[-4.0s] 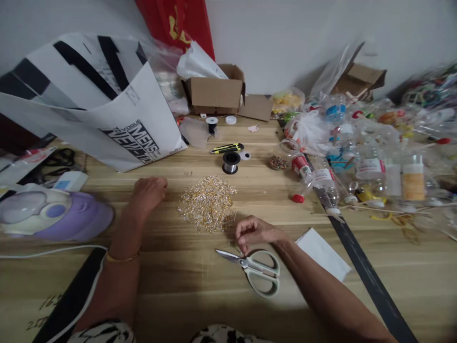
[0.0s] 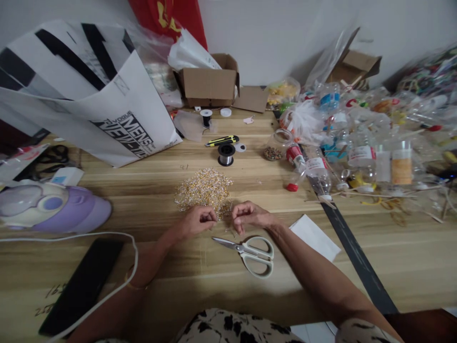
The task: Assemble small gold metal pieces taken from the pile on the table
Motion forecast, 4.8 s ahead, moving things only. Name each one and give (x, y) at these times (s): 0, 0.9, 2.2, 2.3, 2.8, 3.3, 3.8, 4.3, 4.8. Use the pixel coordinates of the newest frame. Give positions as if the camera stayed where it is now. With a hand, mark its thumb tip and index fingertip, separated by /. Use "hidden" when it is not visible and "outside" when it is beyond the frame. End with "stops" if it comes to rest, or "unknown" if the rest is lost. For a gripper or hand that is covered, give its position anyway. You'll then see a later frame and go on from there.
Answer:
tiny gold metal pin: (216, 223) (224, 221) (225, 215) stops
left hand: (217, 224)/(215, 224) (223, 226)/(224, 223) (227, 220)/(228, 211) (227, 220)/(227, 211) (226, 219)/(225, 209) (226, 220)/(225, 219) stops
right hand: (236, 223)/(236, 224) (236, 220)/(235, 219) (228, 219)/(228, 219) (228, 220)/(227, 218) (229, 220)/(228, 219) (228, 219)/(228, 220) stops

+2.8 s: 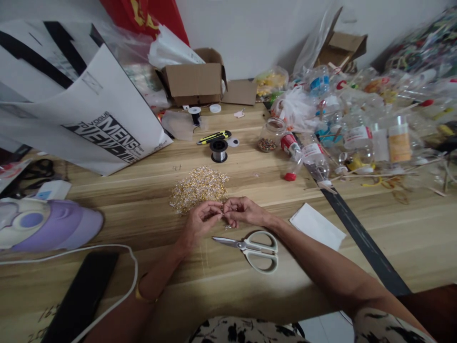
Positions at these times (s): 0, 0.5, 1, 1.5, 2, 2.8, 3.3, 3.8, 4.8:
left hand: (223, 217)/(222, 207) (224, 219)/(223, 218) (224, 218)/(224, 219) (222, 217)/(222, 218) (223, 217)/(223, 220) (221, 213)/(221, 215) stops

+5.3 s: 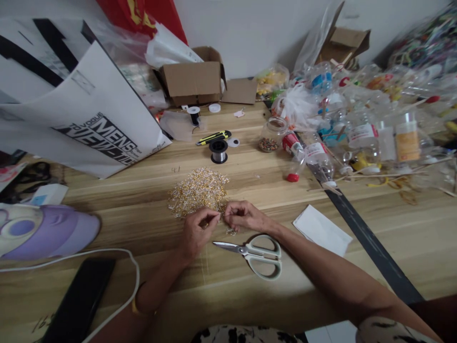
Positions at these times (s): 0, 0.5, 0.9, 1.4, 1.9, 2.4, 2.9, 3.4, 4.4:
left hand: (218, 217)/(220, 220) (219, 217)/(221, 221) (220, 219)/(222, 221) (220, 219)/(223, 221) (223, 220)/(223, 225) (222, 218)/(221, 228) (220, 216)/(220, 223) (220, 215)/(219, 221) (228, 224)/(224, 222)
right hand: (226, 220)/(229, 222) (226, 222)/(229, 224) (225, 221)/(228, 223) (223, 219)/(226, 219) (223, 219)/(226, 213) (224, 222)/(225, 215) (224, 221)/(224, 219) (225, 221)/(223, 218) (226, 224)/(227, 224)

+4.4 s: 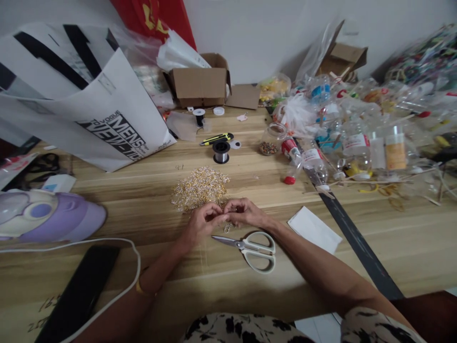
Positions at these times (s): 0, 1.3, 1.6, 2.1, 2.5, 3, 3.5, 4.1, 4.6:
small gold ring-and-bead assembly: (226, 226) (219, 222) (218, 222) (214, 220) (215, 222) (214, 221) (217, 222) (217, 222) (214, 218)
left hand: (228, 218)/(224, 217) (213, 213)/(212, 216) (212, 213)/(211, 217) (212, 211)/(211, 215) (213, 213)/(212, 216) (212, 211)/(212, 215) (214, 216)/(215, 220) (214, 214)/(214, 218) (213, 210)/(212, 213)
right hand: (226, 218)/(227, 218) (226, 210)/(224, 209) (225, 220)/(223, 222) (224, 222)/(224, 222) (225, 220)/(227, 221) (223, 224)/(222, 224) (222, 222)/(222, 221) stops

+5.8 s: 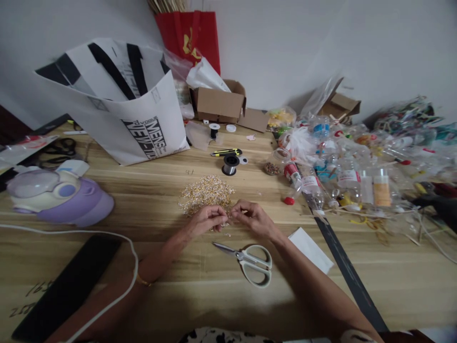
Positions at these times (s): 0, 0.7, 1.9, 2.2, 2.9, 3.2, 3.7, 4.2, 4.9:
right hand: (232, 214)/(232, 219) (241, 205)/(241, 211) (233, 219)/(229, 218) (233, 218)/(231, 219) (230, 217)/(229, 217) (229, 217)/(227, 215) (230, 214)/(230, 218) (234, 209)/(232, 215) (231, 212)/(230, 217)

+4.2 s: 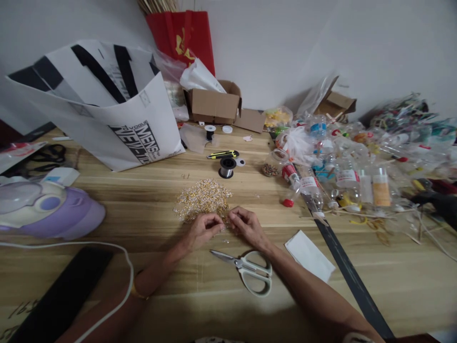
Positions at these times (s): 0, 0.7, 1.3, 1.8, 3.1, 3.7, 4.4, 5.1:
small gold ring-and-bead assembly: (224, 229) (224, 225) (223, 225) (225, 226) (229, 224) (231, 223) (231, 225) (226, 226)
left hand: (225, 226)/(223, 230) (226, 225)/(223, 229) (227, 225)/(223, 230) (227, 225)/(224, 229) (233, 226)/(229, 228) (236, 218)/(234, 221) (237, 224)/(233, 228) (233, 219)/(230, 221)
right hand: (231, 216)/(230, 222) (228, 219)/(227, 223) (227, 222)/(226, 224) (230, 219)/(229, 222) (233, 220)/(230, 222) (237, 216)/(234, 218) (235, 216)/(233, 219) (243, 209)/(241, 205)

